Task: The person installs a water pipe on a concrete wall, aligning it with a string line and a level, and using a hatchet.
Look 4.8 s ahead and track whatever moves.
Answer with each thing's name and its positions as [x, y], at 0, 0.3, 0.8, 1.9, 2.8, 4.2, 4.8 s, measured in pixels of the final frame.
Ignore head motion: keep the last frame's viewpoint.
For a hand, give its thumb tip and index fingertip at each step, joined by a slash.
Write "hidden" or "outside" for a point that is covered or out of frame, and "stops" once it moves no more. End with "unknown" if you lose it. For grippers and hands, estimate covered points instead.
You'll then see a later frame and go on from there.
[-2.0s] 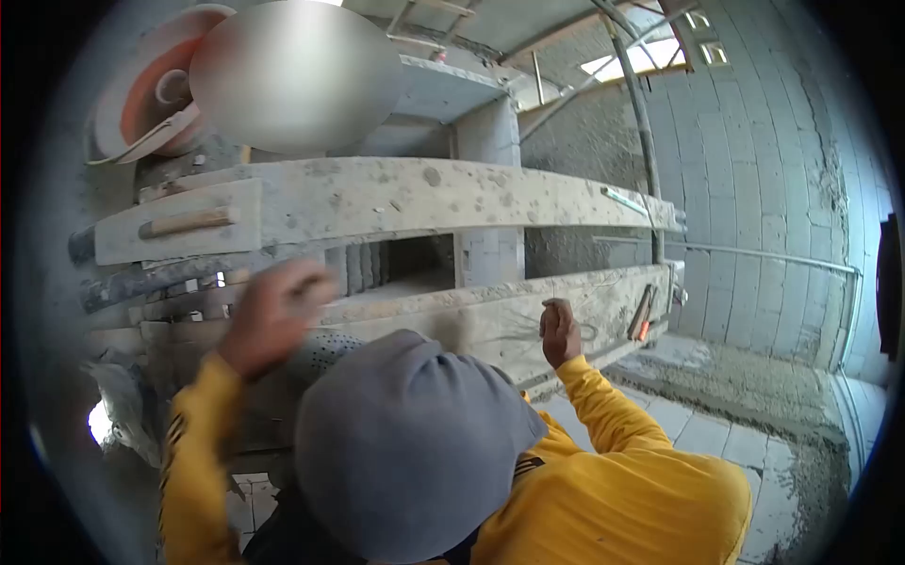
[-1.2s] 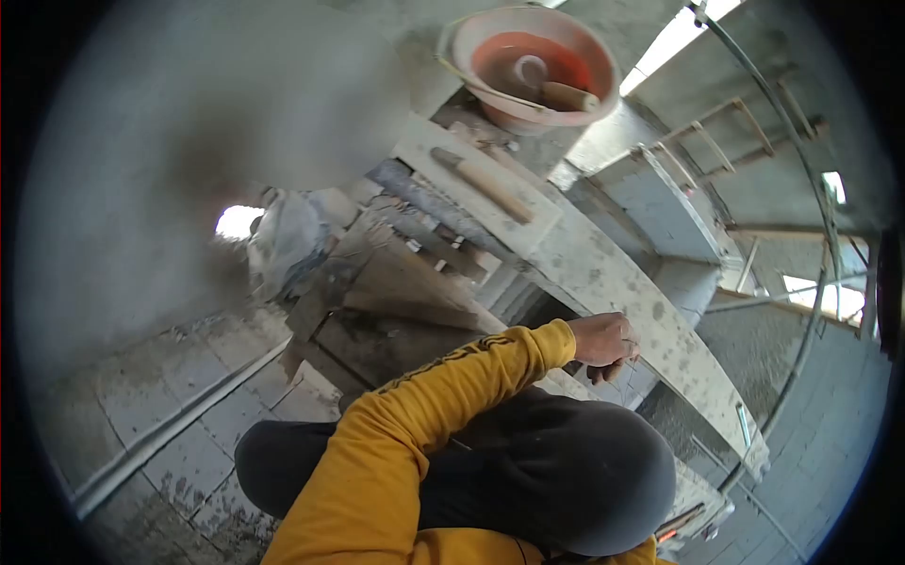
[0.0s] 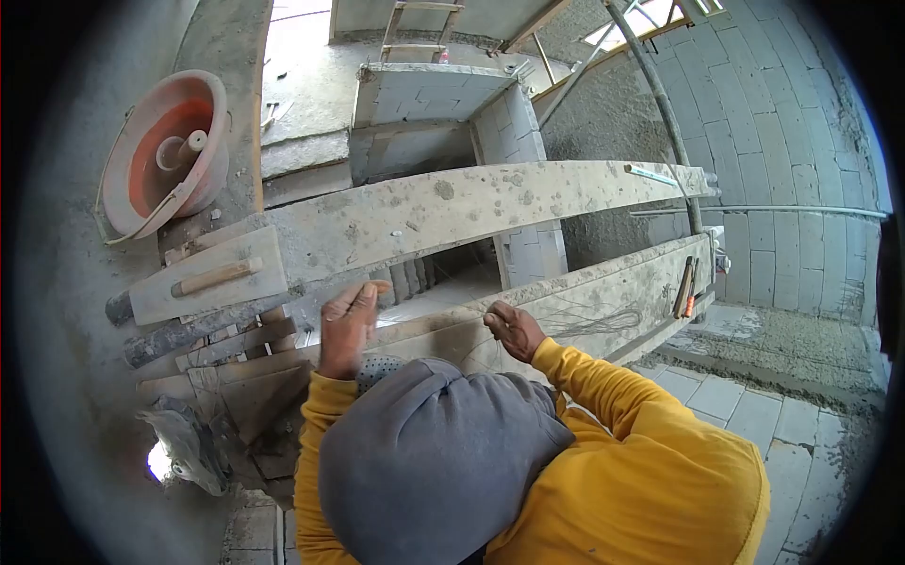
thin wire strand: [436, 302] [404, 301] [367, 304] [196, 412] [161, 430] [184, 528] outside
left hand: [375, 287]/[389, 290] [285, 273]/[302, 272] [238, 284]/[256, 274] unknown
right hand: [486, 319]/[489, 321] [502, 327]/[506, 330] [463, 330]/[478, 315] [499, 318]/[504, 317] [222, 295]/[233, 307] [48, 333]/[64, 316] [237, 392]/[232, 380]

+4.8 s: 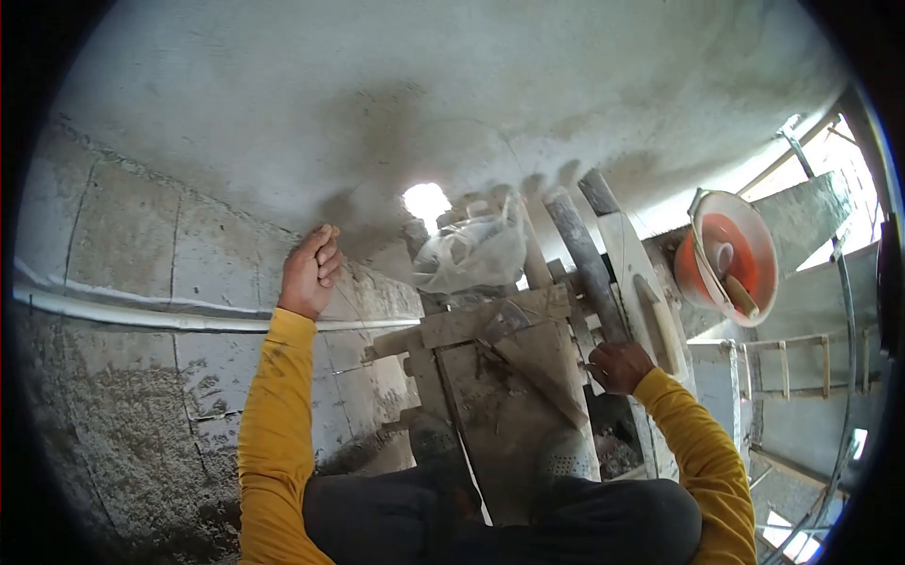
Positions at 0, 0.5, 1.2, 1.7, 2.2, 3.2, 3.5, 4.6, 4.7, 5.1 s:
hatchet with wooden handle: [526, 356] [513, 356] [184, 292] hidden hidden hidden hidden hidden hidden hidden
thin wire strand: [346, 247] [355, 271] hidden hidden hidden hidden hidden hidden hidden hidden
right hand: [588, 369]/[598, 363] [537, 398]/[543, 374] unknown

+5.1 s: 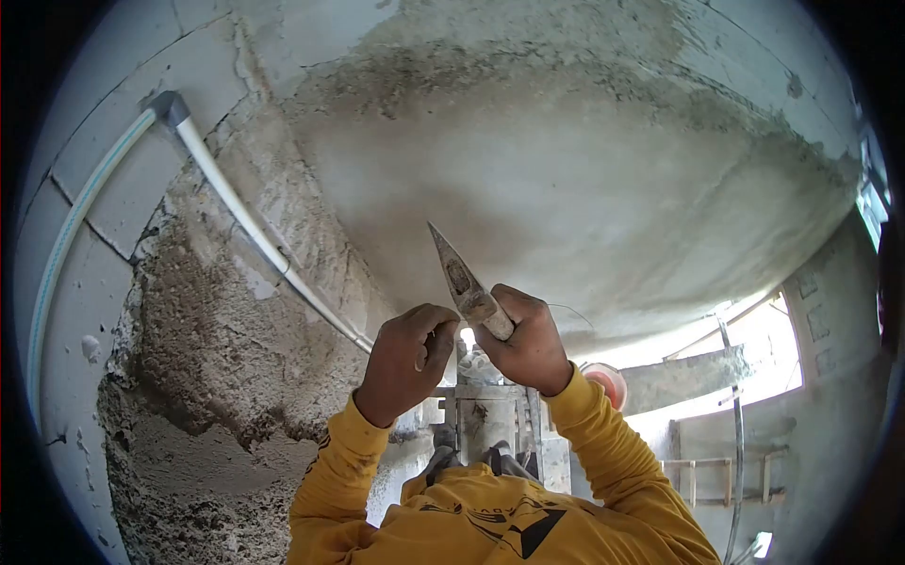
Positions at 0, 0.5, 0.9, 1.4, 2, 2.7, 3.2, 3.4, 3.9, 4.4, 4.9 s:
hatchet with wooden handle: [471, 291] [549, 325] [570, 367] [585, 355] [585, 351] [632, 375] [664, 402] [658, 412] [679, 436] [666, 483] [657, 563]
thin wire strand: [461, 325] [519, 369] [543, 385] hidden hidden hidden hidden hidden hidden hidden hidden
left hand: [454, 328]/[452, 323] [514, 370]/[506, 369] [535, 384]/[531, 385] [543, 354]/[543, 358] [548, 366]/[546, 370] [581, 397]/[574, 404] [607, 414]/[603, 419] [620, 410]/[619, 414] [674, 431]/[667, 434] [656, 469]/[648, 472] [659, 539]/[652, 538]
right hand: [479, 323]/[482, 318] [534, 375]/[538, 367] [549, 399]/[550, 386] [564, 386]/[572, 370] [570, 381]/[573, 376] [614, 414]/[617, 411] [643, 435]/[644, 431] [639, 446]/[642, 443] [653, 459]/[654, 459] [638, 493]/[645, 493] outside

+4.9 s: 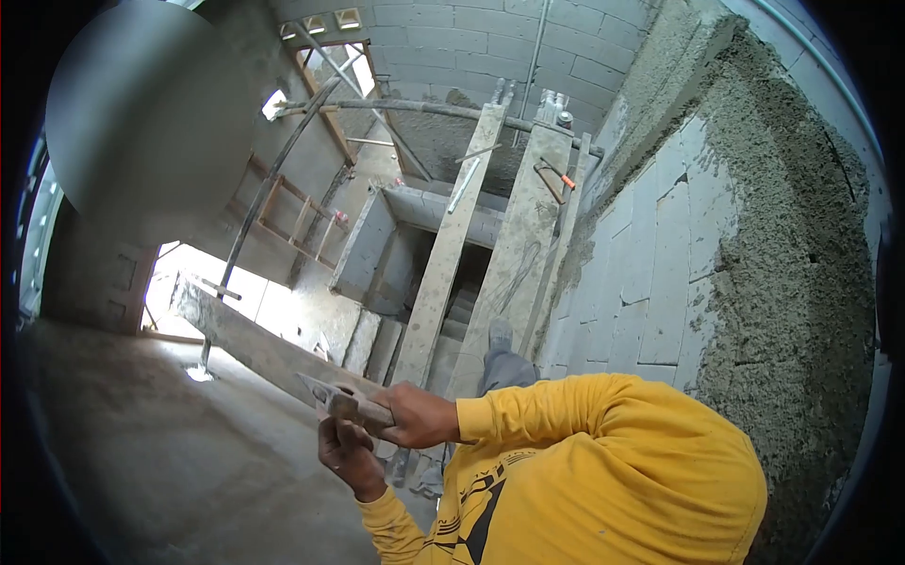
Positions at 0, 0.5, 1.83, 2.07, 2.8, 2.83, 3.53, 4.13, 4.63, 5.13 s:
hatchet with wooden handle: [348, 405] [435, 214] [599, 77] hidden hidden hidden [622, 119] [612, 117] [600, 116] [600, 113]
thin wire strand: hidden hidden hidden hidden hidden hidden [698, 129] [683, 127] [676, 127] [684, 120]
left hand: [338, 417]/[347, 422] [423, 225]/[431, 234] [616, 82]/[615, 88] [641, 86]/[639, 91] [682, 140]/[684, 145] [683, 142]/[688, 144] [691, 132]/[687, 138] [681, 124]/[679, 130] stops
right hand: [379, 427]/[369, 413] [464, 237]/[460, 229] [575, 92]/[570, 94] [607, 75]/[605, 67] [699, 145]/[700, 152] [703, 146]/[703, 152] [708, 124]/[707, 131] [692, 127]/[692, 135] [680, 130]/[678, 138] [696, 117]/[694, 124]

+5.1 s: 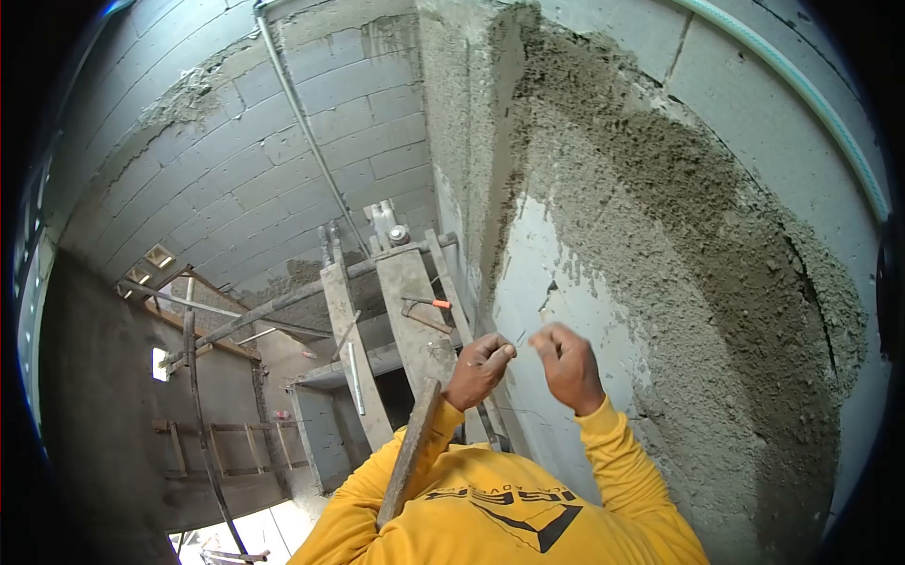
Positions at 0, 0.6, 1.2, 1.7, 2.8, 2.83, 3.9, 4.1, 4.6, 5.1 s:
hatchet with wooden handle: [412, 449] [413, 438] [416, 437] [407, 430] [357, 404] [354, 404] [315, 322] [318, 324] [321, 295] [326, 289]
thin wire strand: [520, 340] [527, 334] [524, 341] [515, 336] [442, 303] [441, 302] [348, 244] [321, 242] [289, 289] [290, 322]
left hand: [512, 346]/[511, 357] [518, 343]/[518, 355] [520, 344]/[519, 354] [510, 334]/[511, 345] [429, 301]/[433, 310] [427, 301]/[430, 309] [342, 247]/[353, 254] [322, 261]/[332, 269] [284, 288]/[296, 292] [289, 319]/[296, 335]
right hand: [537, 341]/[539, 347] [542, 328]/[541, 333] [536, 332]/[536, 335] [524, 329]/[524, 335] [454, 297]/[458, 305] [452, 290]/[457, 297] [350, 237]/[352, 237] [324, 229]/[319, 220] [318, 320]/[312, 321] [344, 285]/[344, 277]

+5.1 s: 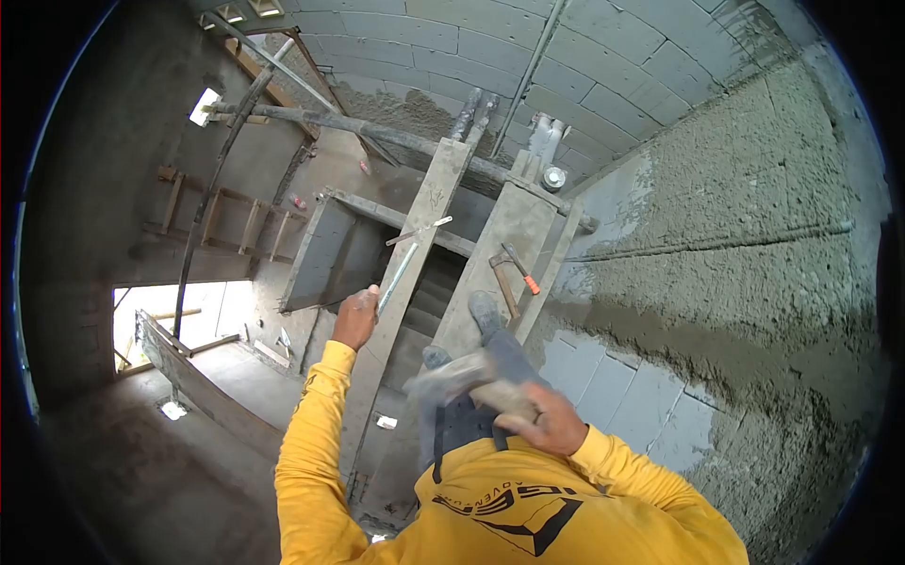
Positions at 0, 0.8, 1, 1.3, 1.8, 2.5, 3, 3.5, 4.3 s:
hatchet with wooden handle: [474, 384] [520, 254] [510, 257] [503, 257] [497, 261] [498, 262] [497, 262] [520, 231] [502, 237]
thin wire strand: [373, 288] [474, 270] [487, 271] [495, 267] [493, 268] [495, 269] [493, 268] [489, 265] [478, 251]
left hand: [375, 288]/[371, 310] [473, 267]/[469, 275] [486, 269]/[484, 277] [494, 266]/[496, 274] [491, 268]/[494, 276] [493, 268]/[498, 276] [491, 265]/[496, 276] [488, 264]/[491, 273] [474, 253]/[478, 258]
right hand: [506, 422]/[512, 395] [519, 271]/[526, 267] [511, 274]/[518, 268] [504, 274]/[511, 269] [500, 278]/[506, 272] [502, 278]/[508, 273] [502, 276]/[508, 270] [521, 244]/[529, 240] [479, 248]/[479, 250]

